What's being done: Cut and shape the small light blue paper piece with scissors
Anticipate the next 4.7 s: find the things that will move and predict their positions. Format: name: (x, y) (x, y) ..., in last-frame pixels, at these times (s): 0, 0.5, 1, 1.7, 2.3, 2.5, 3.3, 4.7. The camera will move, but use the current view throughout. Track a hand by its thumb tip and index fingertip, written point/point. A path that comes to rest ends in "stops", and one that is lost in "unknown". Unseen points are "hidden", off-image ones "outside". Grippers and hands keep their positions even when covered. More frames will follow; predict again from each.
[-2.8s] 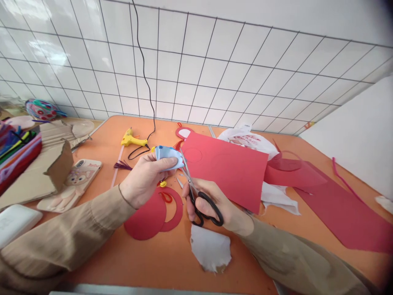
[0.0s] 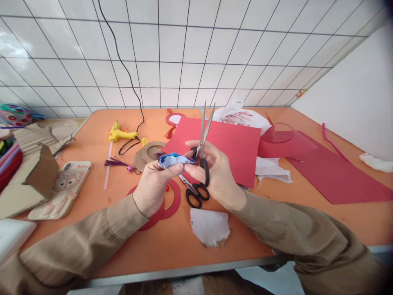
small light blue paper piece: (174, 160) (175, 161) (176, 165) (179, 164) (180, 165) (181, 165) (181, 165) (180, 159)
large black-handled scissors: (201, 152) (202, 152) (199, 154) (199, 153) (200, 153) (199, 153) (200, 152) (214, 150)
left hand: (189, 163)/(183, 165) (191, 166)/(188, 164) (196, 174)/(190, 171) (189, 175)/(183, 169) (182, 167)/(180, 170) (183, 168)/(183, 170) (179, 163)/(178, 165) (178, 155)/(178, 160)
right hand: (184, 166)/(186, 146) (185, 165)/(186, 146) (186, 167)/(183, 150) (189, 166)/(184, 150) (187, 165)/(184, 149) (188, 165)/(184, 149) (188, 165)/(185, 149) (194, 160)/(195, 147)

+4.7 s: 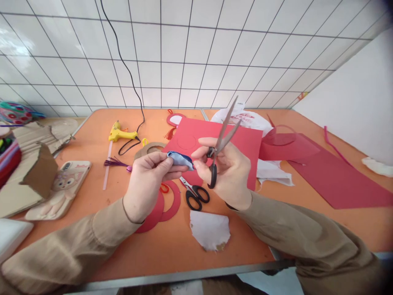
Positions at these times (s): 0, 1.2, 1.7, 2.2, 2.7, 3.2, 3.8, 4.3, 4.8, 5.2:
small light blue paper piece: (181, 161) (181, 163) (180, 162) (181, 162) (182, 162) (181, 163) (180, 169) (174, 159) (179, 162) (181, 168)
large black-handled scissors: (215, 152) (203, 159) (203, 158) (199, 155) (202, 153) (197, 158) (192, 158) (199, 151) (205, 145) (196, 153)
left hand: (178, 157)/(179, 162) (184, 162)/(182, 166) (185, 160)/(178, 167) (183, 158)/(177, 165) (183, 160)/(177, 166) (183, 160)/(179, 166) (192, 175)/(190, 173) (180, 161)/(177, 162) (182, 161)/(179, 163) (187, 167)/(183, 168)
right hand: (195, 162)/(196, 149) (194, 163)/(188, 151) (192, 162)/(188, 149) (185, 166)/(186, 147) (191, 166)/(186, 149) (189, 168)/(183, 154) (189, 172)/(181, 158) (187, 166)/(186, 150) (188, 164)/(191, 144) (191, 169)/(186, 156)

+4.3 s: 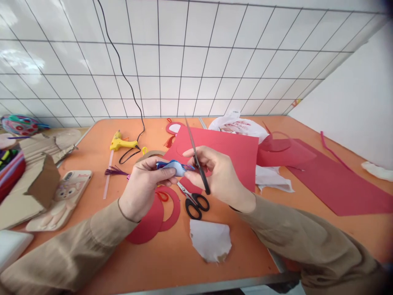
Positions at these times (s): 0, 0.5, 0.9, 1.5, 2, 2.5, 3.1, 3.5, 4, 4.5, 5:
small light blue paper piece: (173, 167) (177, 170) (180, 176) (177, 175) (162, 162) (156, 156) (158, 158) (169, 168) (169, 171) stops
large black-handled scissors: (196, 160) (201, 154) (194, 162) (208, 157) (207, 178) (210, 172) (204, 178) (197, 178) (196, 184) (197, 182) (194, 181)
left hand: (179, 170)/(175, 170) (181, 169)/(177, 172) (186, 175)/(182, 176) (183, 174)/(179, 177) (171, 161)/(165, 166) (166, 154)/(159, 159) (168, 155)/(161, 162) (177, 168)/(172, 173) (176, 171)/(174, 175) (179, 172)/(176, 172) (180, 171)/(177, 171)
right hand: (185, 174)/(184, 158) (186, 172)/(189, 153) (189, 177)/(184, 164) (200, 183)/(193, 169) (212, 202)/(194, 188) (214, 197)/(200, 183) (202, 198)/(195, 188) (192, 198)/(190, 188) (190, 202)/(186, 191) (191, 199)/(188, 193) (189, 195)/(192, 191)

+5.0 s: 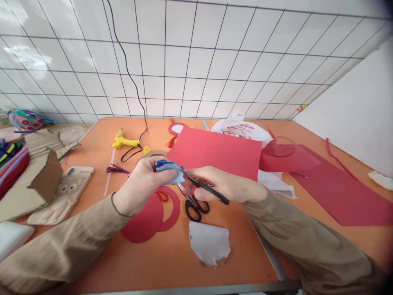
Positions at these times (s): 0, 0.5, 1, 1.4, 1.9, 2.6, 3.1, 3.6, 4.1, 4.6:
left hand: (182, 171)/(178, 171) (182, 168)/(176, 172) (184, 172)/(178, 173) (189, 175)/(183, 175) (189, 174)/(184, 177) (188, 176)/(182, 172) (189, 173)/(185, 171) (190, 171)/(185, 172) (186, 168)/(181, 170) (181, 166)/(171, 174)
right hand: (189, 196)/(192, 192) (179, 196)/(183, 190) (188, 201)/(192, 196) (189, 203)/(198, 196) (188, 204)/(200, 196) (193, 205)/(197, 200) (190, 205)/(200, 197) (191, 204)/(198, 197) (192, 202)/(188, 194) (191, 193)/(184, 188)

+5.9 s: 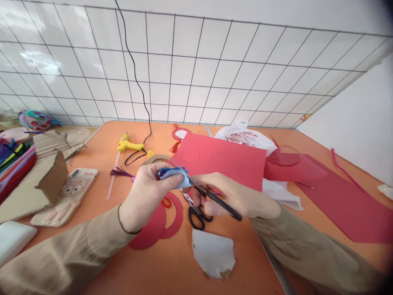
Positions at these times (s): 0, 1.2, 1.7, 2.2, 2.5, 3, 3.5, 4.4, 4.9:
large black-handled scissors: (201, 190) (199, 188) (197, 188) (200, 190) (199, 189) (195, 187) (193, 187) (198, 190) (202, 192)
left hand: (186, 174)/(183, 179) (184, 174)/(186, 179) (185, 174)/(183, 178) (185, 177)/(185, 179) (182, 176)/(182, 179) (184, 172)/(178, 178) (184, 173)/(176, 185) (188, 178)/(180, 184) (184, 177)/(182, 182)
right hand: (195, 214)/(195, 201) (194, 207)/(188, 198) (193, 205)/(188, 198) (192, 215)/(198, 202) (191, 210)/(189, 199) (193, 202)/(186, 195) (195, 201)/(187, 199) (200, 210)/(189, 200) (196, 213)/(192, 202)

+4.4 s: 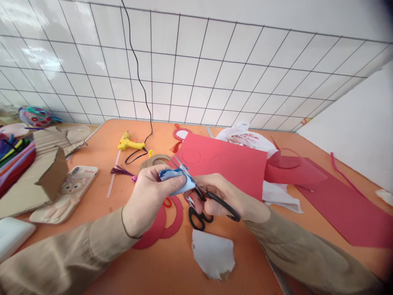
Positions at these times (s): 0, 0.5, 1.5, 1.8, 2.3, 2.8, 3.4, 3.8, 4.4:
right hand: (203, 210)/(191, 200) (198, 213)/(194, 202) (196, 212)/(203, 202) (194, 213)/(195, 201) (198, 203)/(192, 197) (195, 219)/(200, 202) (193, 212)/(198, 200) (201, 205)/(191, 197) (204, 204)/(191, 201)

